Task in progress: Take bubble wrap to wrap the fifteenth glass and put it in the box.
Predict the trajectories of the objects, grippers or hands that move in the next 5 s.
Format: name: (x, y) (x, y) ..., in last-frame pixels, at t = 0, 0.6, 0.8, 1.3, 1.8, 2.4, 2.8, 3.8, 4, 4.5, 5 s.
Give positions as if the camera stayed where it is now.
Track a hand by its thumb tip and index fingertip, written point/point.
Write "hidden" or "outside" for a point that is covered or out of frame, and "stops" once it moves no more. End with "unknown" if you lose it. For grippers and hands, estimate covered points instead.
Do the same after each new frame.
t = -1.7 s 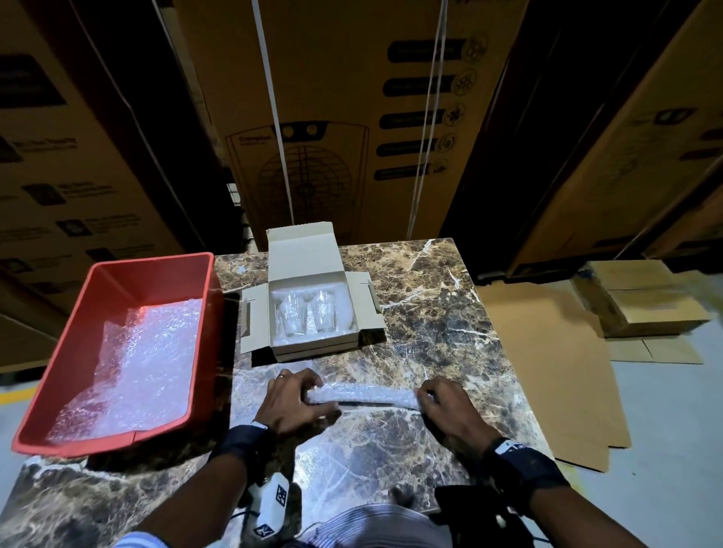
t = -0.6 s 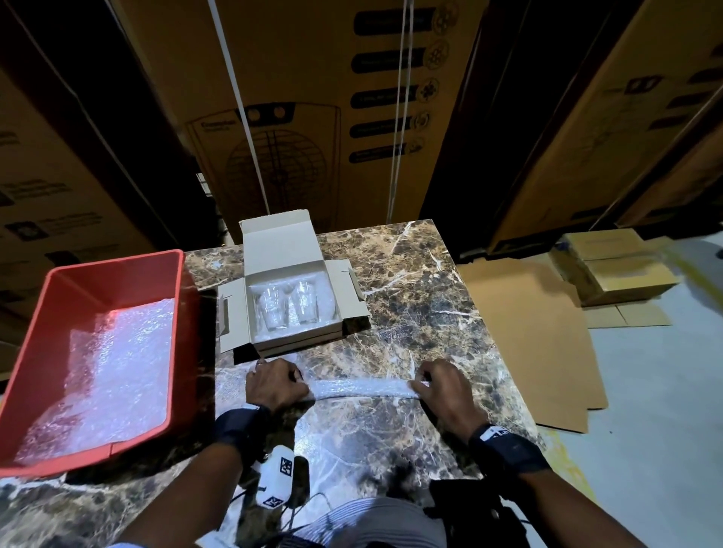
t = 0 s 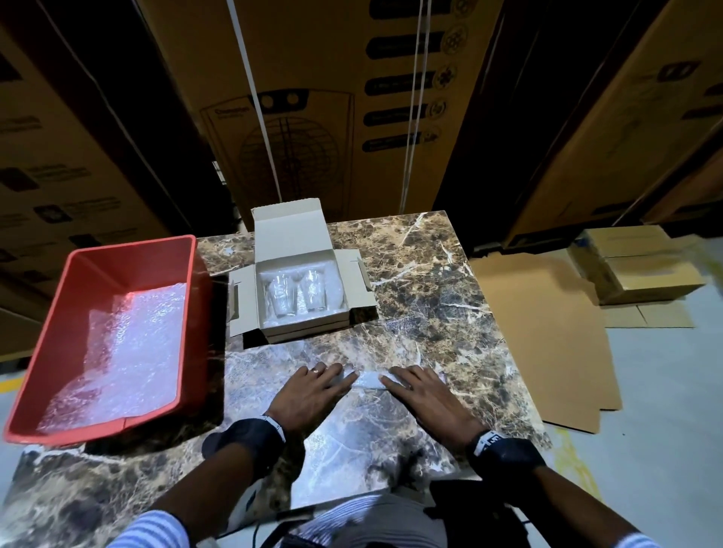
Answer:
narrow folded bubble wrap strip: (368, 379) (378, 379) (380, 374) (365, 342) (330, 344) (275, 344) (258, 348) (262, 292) (260, 296) stops
left hand: (337, 395)/(352, 372) (344, 401)/(345, 372) (343, 393)/(338, 377) (358, 348)/(348, 370) (326, 333)/(331, 353) (273, 313)/(265, 329) (257, 313)/(258, 329) (245, 289)/(252, 273) (252, 286)/(255, 262) (255, 287)/(258, 273) (254, 290)/(258, 264)
right hand: (419, 399)/(384, 373) (410, 393)/(417, 388) (413, 387)/(420, 391) (373, 340)/(377, 326) (338, 338)/(335, 331) (279, 338)/(282, 345) (255, 359)/(264, 346) (259, 283)/(273, 276) (258, 285)/(276, 279) (255, 278)/(272, 277) (262, 281)/(272, 280)

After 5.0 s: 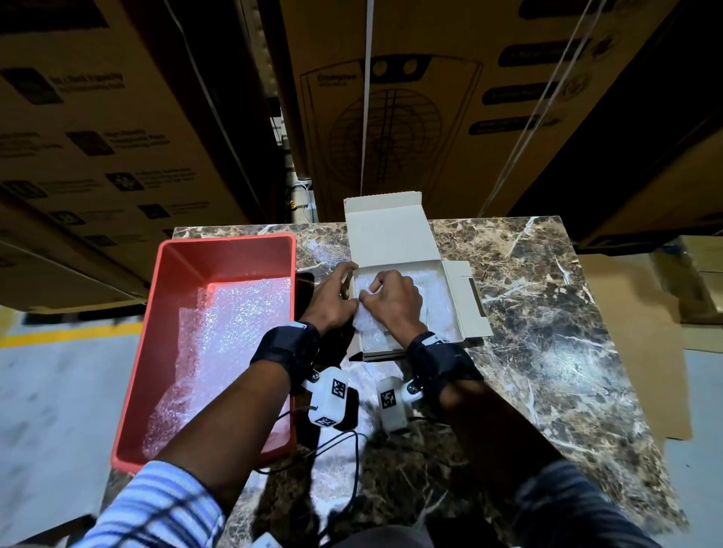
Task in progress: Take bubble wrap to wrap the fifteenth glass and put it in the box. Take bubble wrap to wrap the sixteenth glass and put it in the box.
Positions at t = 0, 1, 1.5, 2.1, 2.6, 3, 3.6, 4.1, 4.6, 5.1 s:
narrow folded bubble wrap strip: (365, 319) (366, 308) (365, 296) hidden hidden hidden (365, 304) stops
clear bubble wrap sheet: (220, 350) (220, 350) (220, 350) (220, 350) (220, 350) (220, 350) (220, 350) (237, 370) (233, 379) (262, 346)
left hand: (354, 303)/(358, 272) (352, 303)/(360, 281) (360, 302)/(356, 287) (385, 304)/(385, 277) (390, 318)/(392, 283) (388, 313)/(395, 283) (255, 298)/(262, 282) (226, 417)/(228, 378) (207, 358)/(208, 365) (131, 292)/(196, 283)
right hand: (363, 292)/(373, 292) (361, 326)/(373, 309) (370, 330)/(365, 330) (407, 305)/(417, 275) (418, 303)/(428, 280) (419, 304)/(428, 276) (287, 301)/(280, 300) (240, 386)/(237, 353) (239, 358)/(241, 356) (274, 305)/(271, 316)

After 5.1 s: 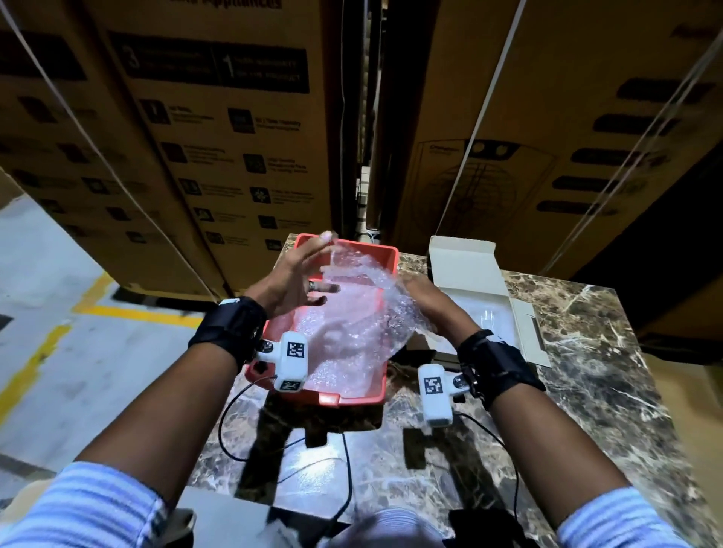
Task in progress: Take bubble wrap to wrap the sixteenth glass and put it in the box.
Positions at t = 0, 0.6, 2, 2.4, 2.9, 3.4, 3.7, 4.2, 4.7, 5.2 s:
clear bubble wrap sheet: (367, 319) (445, 347) (512, 458) (520, 453) (533, 462) (539, 468) (542, 474) (542, 469) (554, 466) (551, 453)
left hand: (332, 237)/(345, 254) (426, 291)/(424, 292) (484, 435)/(457, 431) (435, 416)/(434, 395) (469, 430)/(438, 384) (482, 507)/(453, 443) (455, 479)/(451, 456) (460, 476)/(463, 449) (487, 442)/(480, 433) (465, 422)/(467, 423)
right hand: (389, 286)/(381, 296) (492, 313)/(459, 330) (552, 454)/(542, 452) (573, 461)/(570, 461) (579, 488)/(588, 460) (590, 487)/(614, 457) (568, 522)/(575, 503) (572, 529)/(563, 527) (570, 495)/(571, 504) (591, 468)/(587, 453)

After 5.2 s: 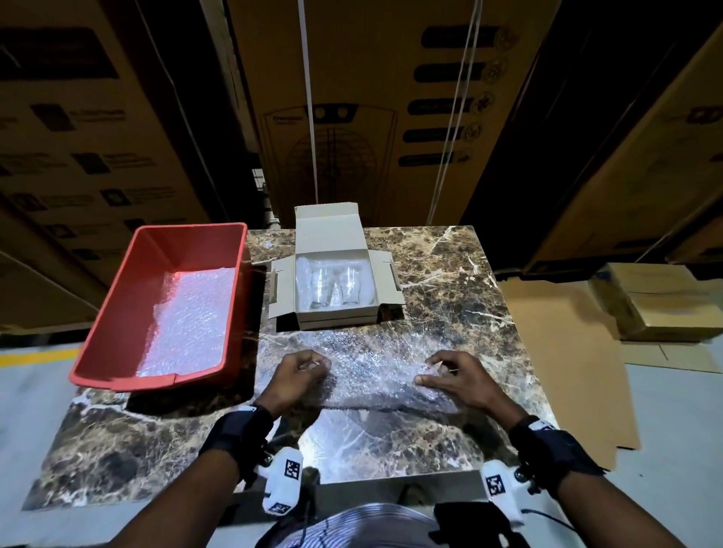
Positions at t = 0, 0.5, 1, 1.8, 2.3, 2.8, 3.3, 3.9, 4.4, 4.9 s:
clear bubble wrap sheet: (376, 374) (371, 363) (385, 358) (377, 361) (376, 365) (375, 364) (371, 361) (380, 366) stops
left hand: (325, 370)/(325, 371) (318, 340)/(319, 350) (325, 372)/(320, 351) (317, 370)/(311, 350) (317, 380)/(312, 344) (352, 360)/(355, 339) (356, 384)/(356, 356) (354, 384)/(350, 348) (362, 404)/(361, 367) (339, 395)/(341, 391)
right hand: (419, 379)/(425, 368) (429, 349)/(425, 347) (454, 349)/(449, 342) (438, 357)/(440, 363) (437, 371)/(451, 365) (399, 358)/(406, 342) (366, 378)/(371, 350) (404, 380)/(417, 346) (403, 404)/(408, 385) (413, 395)/(417, 397)

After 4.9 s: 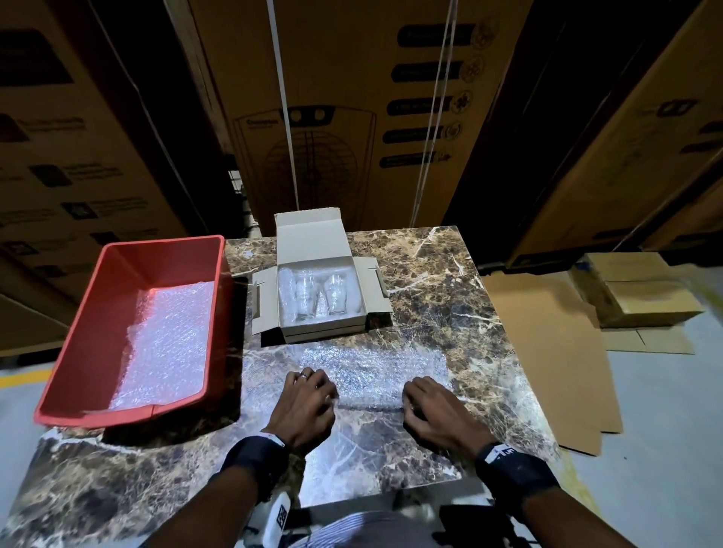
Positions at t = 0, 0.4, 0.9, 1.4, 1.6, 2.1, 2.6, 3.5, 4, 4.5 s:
left hand: (329, 411)/(332, 406) (318, 403)/(321, 399) (318, 394)/(316, 396) (313, 359)/(313, 353) (319, 365)/(310, 345) (315, 370)/(306, 347) (364, 372)/(366, 345) (349, 396)/(350, 359) (355, 395)/(347, 356) (361, 396)/(358, 363)
right hand: (405, 406)/(409, 407) (434, 405)/(427, 403) (440, 399)/(435, 403) (440, 372)/(441, 354) (442, 369)/(443, 351) (435, 360)/(437, 347) (393, 360)/(387, 345) (389, 393)/(397, 358) (396, 389)/(411, 348) (363, 403)/(367, 368)

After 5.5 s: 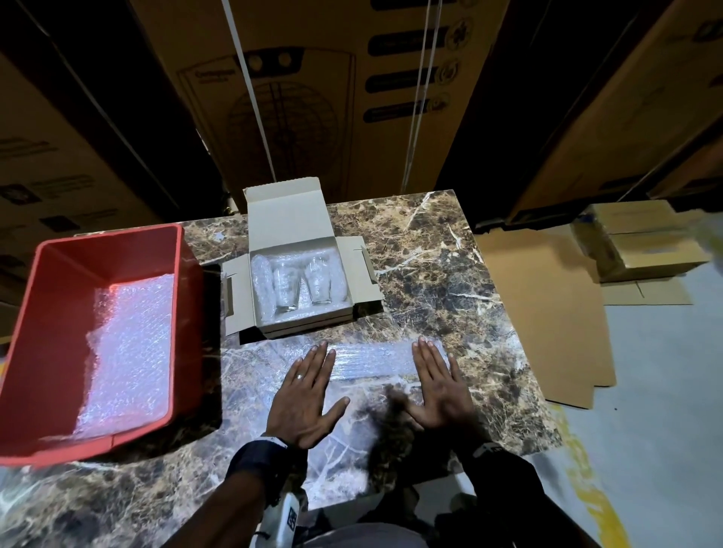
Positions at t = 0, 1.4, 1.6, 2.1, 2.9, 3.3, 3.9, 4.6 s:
clear bubble wrap sheet: (372, 360) (366, 359) (367, 360) (370, 362) (365, 395) (355, 389) (338, 385) (332, 383)
left hand: (346, 399)/(332, 351) (345, 413)/(318, 351) (347, 415)/(320, 350) (345, 399)/(322, 346) (391, 437)/(384, 410) (360, 410)/(364, 416) (331, 399)/(302, 371) (341, 407)/(322, 369)
right hand: (393, 394)/(416, 345) (385, 405)/(415, 342) (385, 405)/(413, 339) (419, 360)/(415, 336) (414, 422)/(405, 394) (405, 405)/(386, 394) (356, 389)/(363, 394) (343, 388)/(343, 361)

